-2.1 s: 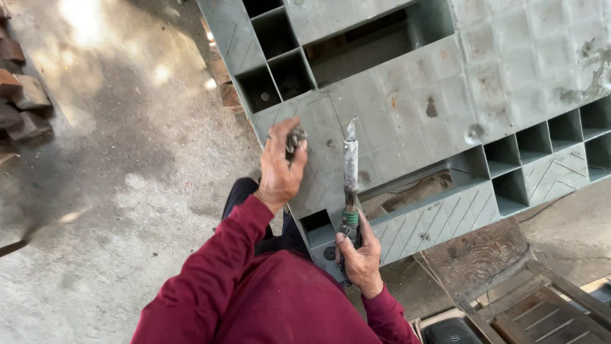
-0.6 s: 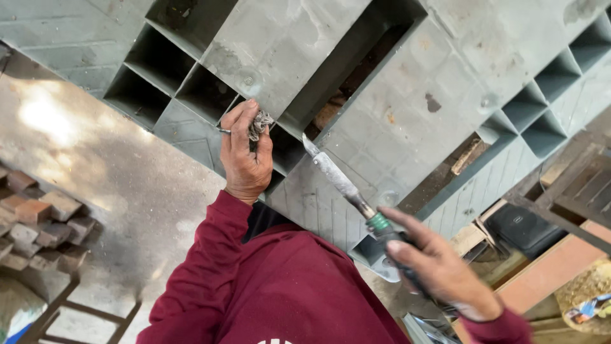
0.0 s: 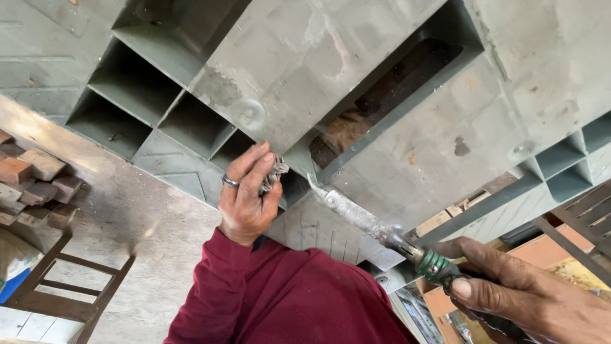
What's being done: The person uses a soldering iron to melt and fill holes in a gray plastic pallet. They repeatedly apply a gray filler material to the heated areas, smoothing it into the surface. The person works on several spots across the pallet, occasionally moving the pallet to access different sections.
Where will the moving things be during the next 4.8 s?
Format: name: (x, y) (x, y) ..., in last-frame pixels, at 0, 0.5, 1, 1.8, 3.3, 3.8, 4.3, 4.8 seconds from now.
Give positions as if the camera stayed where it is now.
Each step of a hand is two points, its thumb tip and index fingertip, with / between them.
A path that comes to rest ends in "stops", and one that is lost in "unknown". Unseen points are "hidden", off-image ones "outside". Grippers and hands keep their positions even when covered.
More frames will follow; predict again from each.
soldering iron with green and black handle: (428, 261) (422, 228) (434, 232) (415, 216) (412, 215) (416, 230) (438, 224) (422, 232)
wad of gray plastic filler: (274, 173) (274, 170) (296, 174) (295, 172) (299, 173) (293, 177) (287, 172) (288, 172)
left hand: (273, 173)/(270, 155) (273, 172)/(268, 153) (287, 178)/(286, 159) (283, 177)/(287, 153) (284, 174)/(292, 150) (286, 179)/(295, 152) (285, 176)/(282, 152) (293, 175)/(287, 152)
right hand: (455, 272)/(454, 254) (439, 233)/(456, 247) (448, 227)/(451, 240) (432, 213)/(451, 227) (425, 210)/(463, 248) (440, 228)/(469, 264) (473, 234)/(478, 246) (436, 235)/(444, 244)

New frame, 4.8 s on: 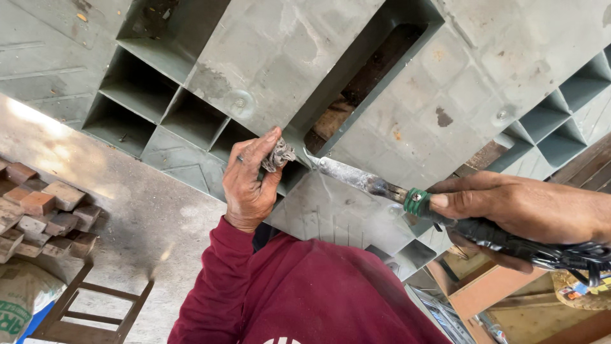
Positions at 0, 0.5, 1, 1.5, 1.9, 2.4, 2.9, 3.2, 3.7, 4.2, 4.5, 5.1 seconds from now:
soldering iron with green and black handle: (412, 201) (386, 187) (401, 196) (381, 240) (382, 235) (373, 248) (295, 283) (286, 282) (289, 292) (313, 315) (314, 309) (265, 293)
wad of gray plastic filler: (279, 155) (282, 157) (280, 156) (269, 161) (271, 158) (262, 160) (237, 160) (259, 166) (258, 170) (209, 176) (183, 180) (136, 186)
left hand: (284, 159)/(274, 134) (283, 164)/(275, 136) (283, 164)/(272, 136) (280, 165)/(268, 146) (280, 164)/(271, 144) (269, 165)/(257, 148) (245, 166)/(237, 145) (263, 172)/(262, 155) (261, 173)/(266, 159) (297, 172)/(312, 163) (307, 163)/(307, 161) (153, 189)/(147, 166)
right hand: (423, 199)/(436, 212) (397, 185)/(448, 216) (411, 189)/(461, 231) (383, 270)/(387, 221) (388, 264)/(399, 224) (380, 274)/(386, 235) (318, 300)/(280, 287) (309, 299)/(267, 288) (311, 314)/(273, 302) outside/(290, 306) outside/(296, 294) (236, 329)/(254, 282)

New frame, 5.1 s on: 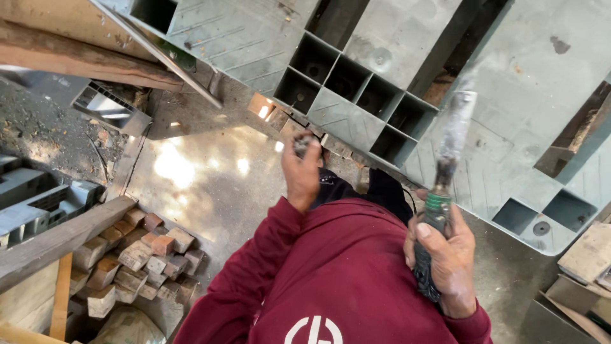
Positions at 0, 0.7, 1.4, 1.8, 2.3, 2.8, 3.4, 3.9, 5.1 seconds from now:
soldering iron with green and black handle: (440, 191) (398, 184) (525, 224) outside outside outside outside outside outside
wad of gray plastic filler: (303, 145) (323, 163) (496, 225) (606, 234) (595, 232) (606, 231) outside outside outside
left hand: (316, 144)/(310, 130) (336, 164)/(339, 153) (498, 237)/(511, 221) (610, 237)/outside (598, 227)/(610, 220) (610, 229)/outside outside outside outside
right hand: (420, 225)/(421, 194) (376, 214)/(390, 187) (500, 243)/(522, 221) outside outside outside outside outside outside

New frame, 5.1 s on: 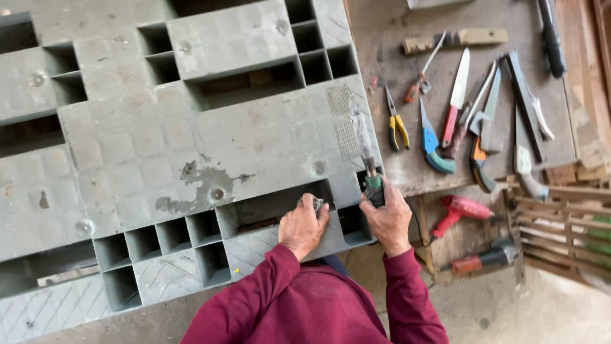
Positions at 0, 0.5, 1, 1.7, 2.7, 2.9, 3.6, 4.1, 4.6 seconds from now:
soldering iron with green and black handle: (370, 170) (349, 179) (305, 242) (297, 236) (286, 186) (268, 196) (172, 220) (176, 225) (178, 222)
wad of gray plastic filler: (317, 204) (311, 209) (254, 275) (156, 297) (256, 179) hidden hidden hidden (133, 282)
gray plastic pallet: (153, 124) (153, 124) (153, 124) (153, 124) (153, 124) (153, 124) (105, 170) (85, 156) (101, 159)
left hand: (326, 203)/(312, 201) (319, 213)/(302, 209) (259, 278)/(246, 271) (168, 285)/(155, 285) (255, 185)/(250, 182) (244, 221)/(235, 218) (132, 288)/(129, 277) (124, 286)/(121, 277) (131, 286)/(124, 281)
right hand: (363, 196)/(379, 174) (347, 205)/(355, 183) (299, 271)/(309, 248) (294, 262)/(301, 237) (288, 212)/(293, 185) (271, 223)/(274, 196) (170, 246)/(177, 218) (176, 251)/(184, 223) (179, 249)/(182, 222)

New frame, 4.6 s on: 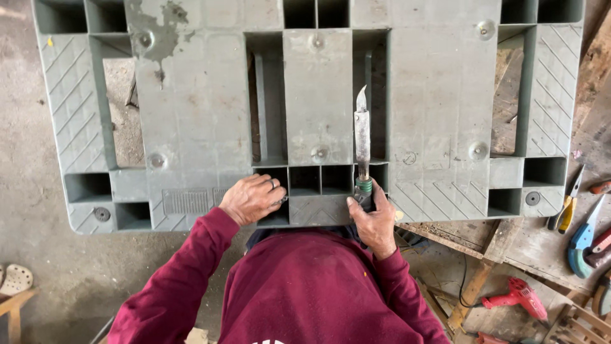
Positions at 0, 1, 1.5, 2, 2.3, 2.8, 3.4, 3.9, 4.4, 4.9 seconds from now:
soldering iron with green and black handle: (363, 174) (429, 226) (422, 230) (405, 239) (412, 224) (419, 227) (418, 228) (427, 234) (420, 221) (436, 216)
wad of gray plastic filler: (283, 199) (382, 229) (347, 220) (319, 192) (316, 189) (315, 188) (314, 186) (314, 188) (320, 175) (415, 189)
gray plastic pallet: (315, 67) (319, 127) stops
left hand: (278, 201)/(276, 193) (382, 234)/(381, 209) (358, 214)/(355, 204) (327, 180)/(322, 173) (324, 177)/(319, 170) (324, 176)/(318, 170) (323, 179)/(313, 170) (329, 186)/(306, 168) (327, 178)/(307, 159) (369, 161)/(367, 167)
right hand: (350, 199)/(363, 176) (418, 253)/(430, 229) (428, 263)/(431, 236) (429, 252)/(402, 258) (442, 226)/(409, 240) (448, 228)/(410, 242) (450, 231)/(415, 244) (441, 266)/(440, 227) (436, 246)/(427, 207) (441, 245)/(447, 211)

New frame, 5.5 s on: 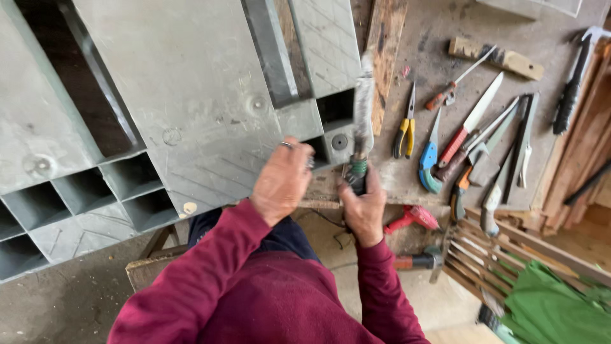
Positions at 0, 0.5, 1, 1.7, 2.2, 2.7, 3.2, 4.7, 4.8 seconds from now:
soldering iron with green and black handle: (360, 158) (348, 106) (269, 201) (309, 163) (330, 142) (283, 137) (151, 170) (149, 186) (169, 188)
wad of gray plastic filler: (309, 161) hidden hidden (253, 140) (282, 95) hidden hidden (102, 241) (138, 236)
gray plastic pallet: (153, 91) (86, 65) (41, 78) (13, 79) (23, 51) (31, 123) outside (44, 124) (44, 124)
left hand: (309, 168)/(307, 149) (325, 167)/(318, 167) (231, 276)/(217, 266) (264, 138)/(251, 115) (286, 108)/(274, 100) (233, 210)/(226, 190) (74, 304)/(85, 289) (112, 242)/(93, 227) (147, 238)/(130, 222)
right hand: (343, 181)/(354, 163) (334, 133)/(350, 108) (261, 228)/(272, 202) (288, 194)/(306, 169) (312, 175)/(328, 145) (277, 171)/(287, 140) (156, 207)/(161, 173) (155, 221)/(157, 187) (174, 219)/(174, 185)

